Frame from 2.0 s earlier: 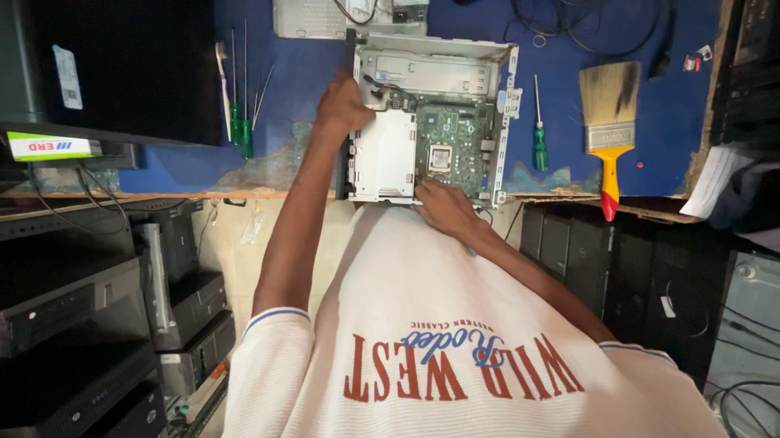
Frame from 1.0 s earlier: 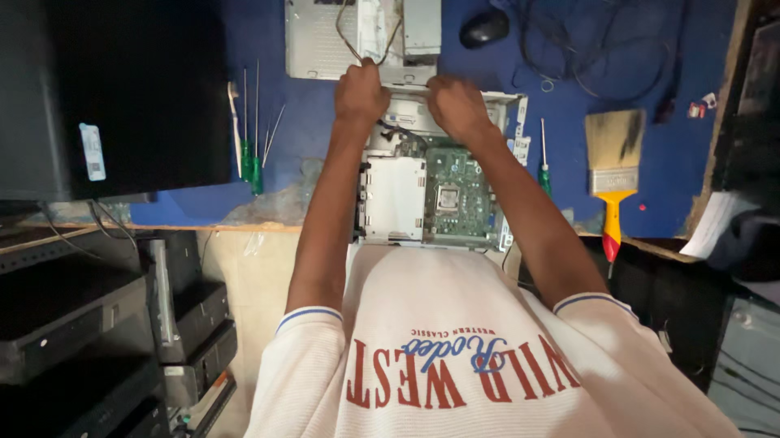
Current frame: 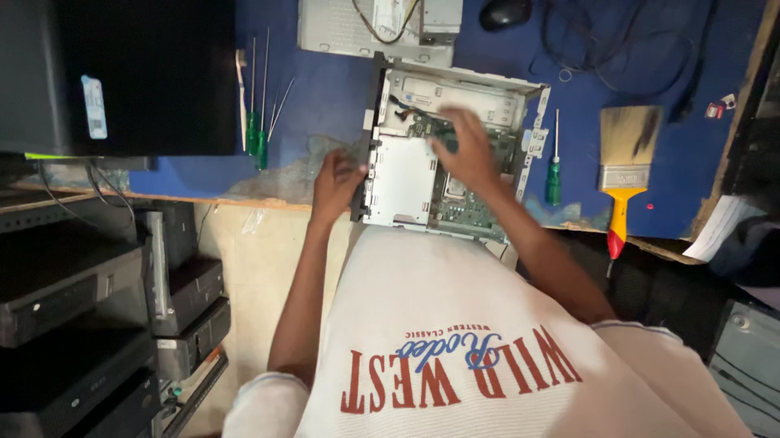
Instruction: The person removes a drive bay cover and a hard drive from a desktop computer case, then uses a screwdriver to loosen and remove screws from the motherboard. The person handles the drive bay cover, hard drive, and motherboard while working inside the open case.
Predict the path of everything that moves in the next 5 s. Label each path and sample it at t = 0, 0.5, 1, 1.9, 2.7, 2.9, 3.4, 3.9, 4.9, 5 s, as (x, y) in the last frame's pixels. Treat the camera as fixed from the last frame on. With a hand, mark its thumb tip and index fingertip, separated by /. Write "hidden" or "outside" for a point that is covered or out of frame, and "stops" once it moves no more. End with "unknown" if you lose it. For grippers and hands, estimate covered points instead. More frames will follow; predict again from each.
open desktop computer case: (451, 148) (447, 154) (456, 162) stops
black plastic front bezel: (368, 139) (362, 152) (361, 160) (351, 140) outside (434, 12) (434, 12) (434, 12) (434, 12) hidden
silver metal drive cage with hard drive: (401, 181) (398, 184) (409, 192) stops
left hand: (364, 170)/(343, 151) (360, 203)/(353, 197) (350, 203)/(347, 199) (332, 186)/(341, 190) (400, 24)/(402, 38) outside/(403, 9) (371, 77)/(366, 66) (378, 189)/(374, 179) (380, 195)/(376, 183) (383, 196)/(380, 185)
right hand: (432, 144)/(444, 115) (420, 238)/(427, 224) (427, 249)/(440, 236) (432, 251)/(441, 239) (439, 247)/(439, 232) (436, 249)/(444, 233) (434, 249)/(439, 231) (424, 237)/(433, 221) (428, 210)/(440, 194) (425, 210)/(432, 201)

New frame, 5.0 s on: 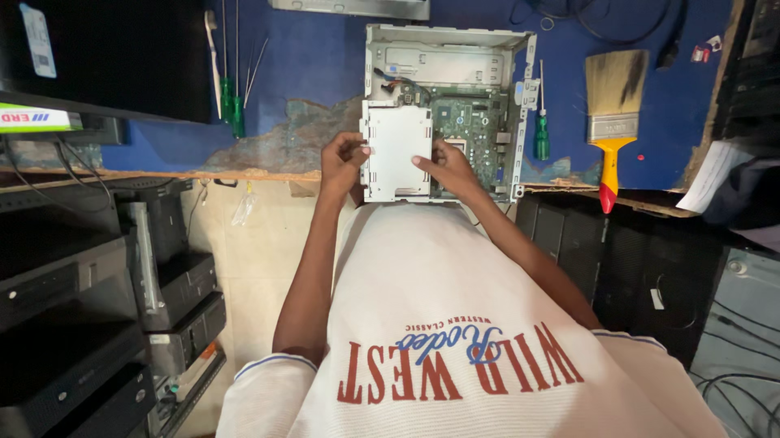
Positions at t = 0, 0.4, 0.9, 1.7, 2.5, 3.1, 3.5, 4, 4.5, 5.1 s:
left hand: (369, 152)/(365, 141) (366, 150)/(359, 134) (369, 155)/(355, 130) (383, 130)/(376, 129) (380, 128)/(371, 128) (393, 133)/(381, 129) (393, 129)/(384, 129) (392, 129)/(381, 133) (396, 132)/(386, 135) (364, 124)/(356, 122)
right hand: (415, 160)/(421, 153) (416, 163)/(420, 151) (417, 164)/(421, 147) (417, 160)/(419, 153) (432, 210)/(445, 193) (441, 210)/(445, 198) (443, 210)/(447, 200) (444, 209)/(447, 200) (443, 212)/(449, 201) (436, 215)/(448, 198)

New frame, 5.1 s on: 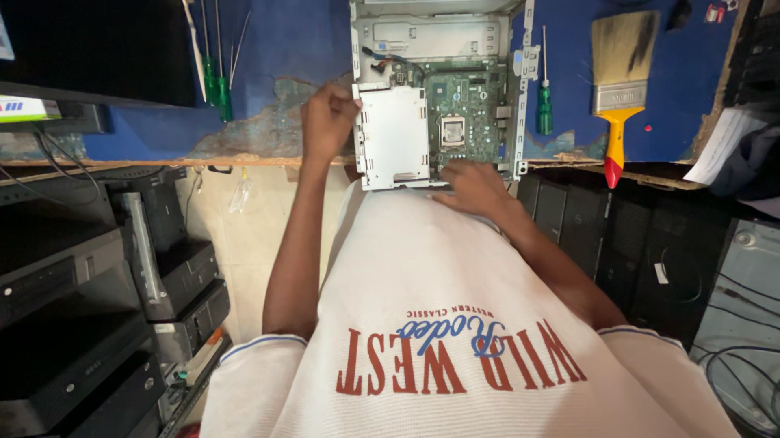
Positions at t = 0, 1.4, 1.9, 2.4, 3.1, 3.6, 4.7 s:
left hand: (357, 103)/(348, 102) (350, 106)/(353, 78) (349, 105)/(353, 79) (346, 93)/(353, 81) (353, 138)/(357, 130) (353, 146)/(359, 129) (372, 142)/(357, 123)
right hand: (435, 197)/(446, 180) (405, 127)/(419, 82) (405, 128)/(423, 85) (404, 129)/(420, 84) (404, 123)/(424, 76) (409, 143)/(425, 141) (410, 148)/(430, 135)

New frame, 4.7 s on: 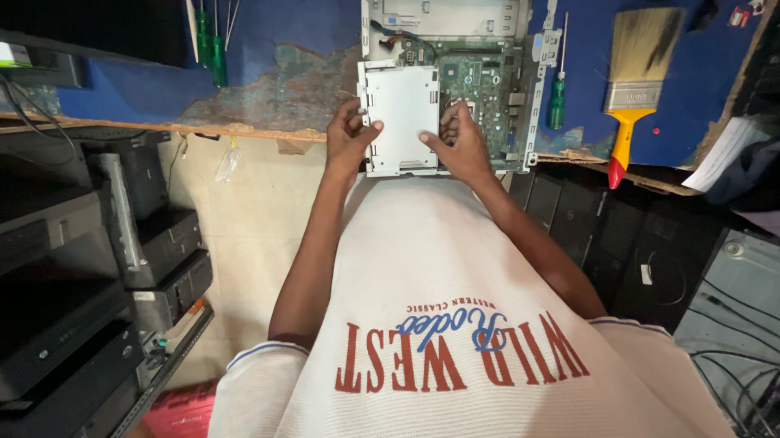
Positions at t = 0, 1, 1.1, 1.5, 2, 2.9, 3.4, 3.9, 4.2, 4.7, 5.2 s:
silver metal drive cage with hard drive: (401, 118) (400, 118) (400, 118) (399, 119) (388, 120) (381, 112) (333, 116) (311, 132) (369, 126) (412, 149) (422, 148)
left hand: (381, 126)/(366, 102) (381, 124)/(368, 106) (376, 137)/(362, 114) (376, 179)/(363, 139) (366, 155)/(358, 134) (370, 129)/(355, 124) (328, 137)/(310, 125) (308, 155)/(292, 140) (358, 151)/(342, 134) (382, 143)/(372, 120) (385, 135)/(376, 129)
right hand: (421, 135)/(443, 123) (422, 131)/(440, 124) (423, 132)/(439, 121) (419, 133)/(427, 112) (411, 136)/(422, 114) (433, 173)/(426, 155) (431, 171)/(425, 153) (427, 176)/(428, 139) (408, 155)/(412, 120) (431, 150)/(447, 126) (450, 145)/(487, 128)

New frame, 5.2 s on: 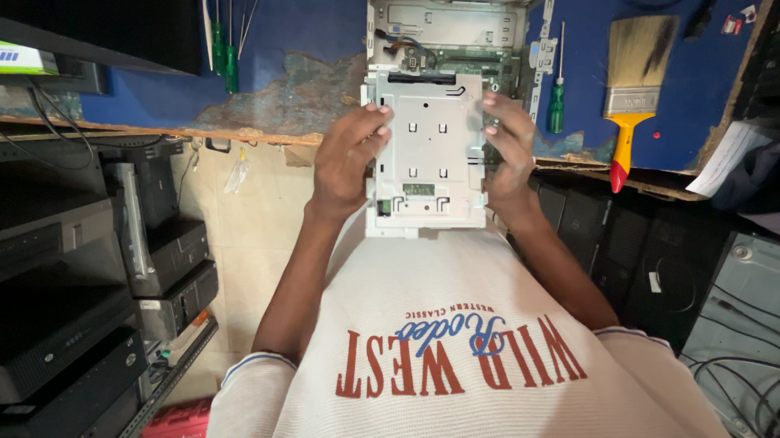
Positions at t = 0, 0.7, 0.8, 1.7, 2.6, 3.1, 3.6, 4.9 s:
silver metal drive cage with hard drive: (427, 152) (440, 148) (438, 148) (457, 125) (470, 113) (475, 143) (472, 148) (416, 175)
left hand: (391, 140)/(383, 133) (410, 172)/(386, 142) (405, 169)/(385, 144) (404, 179)/(391, 94) (415, 174)/(384, 97) (402, 184)/(397, 129) (398, 183)/(402, 150) (361, 134)/(384, 120)
right hand: (454, 150)/(490, 133) (443, 174)/(480, 124) (445, 173)/(474, 124) (502, 93)/(499, 91) (523, 116)/(554, 84) (509, 169)/(593, 129) (504, 179)/(590, 142) (419, 259)/(454, 178)

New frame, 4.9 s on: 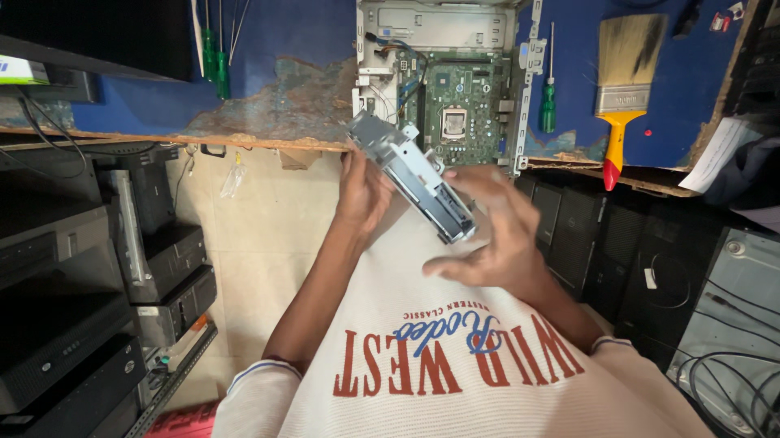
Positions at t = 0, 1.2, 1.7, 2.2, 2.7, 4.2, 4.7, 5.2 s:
silver metal drive cage with hard drive: (414, 180) (423, 165) (431, 158) (431, 157) (431, 112) (430, 175) (406, 170) (348, 98)
left hand: (358, 139)/(380, 124) (386, 152)/(399, 156) (395, 159)/(415, 172) (394, 159)/(410, 171) (394, 152)/(389, 134) (408, 189)/(368, 162) (372, 169)/(357, 132) (327, 132)/(307, 111)
right hand: (421, 265)/(453, 183) (452, 160)/(477, 93) (462, 130)/(476, 103) (463, 128)/(471, 101) (464, 173)/(486, 95) (489, 133)/(471, 128) (464, 169)/(457, 142) (474, 126)/(481, 107)

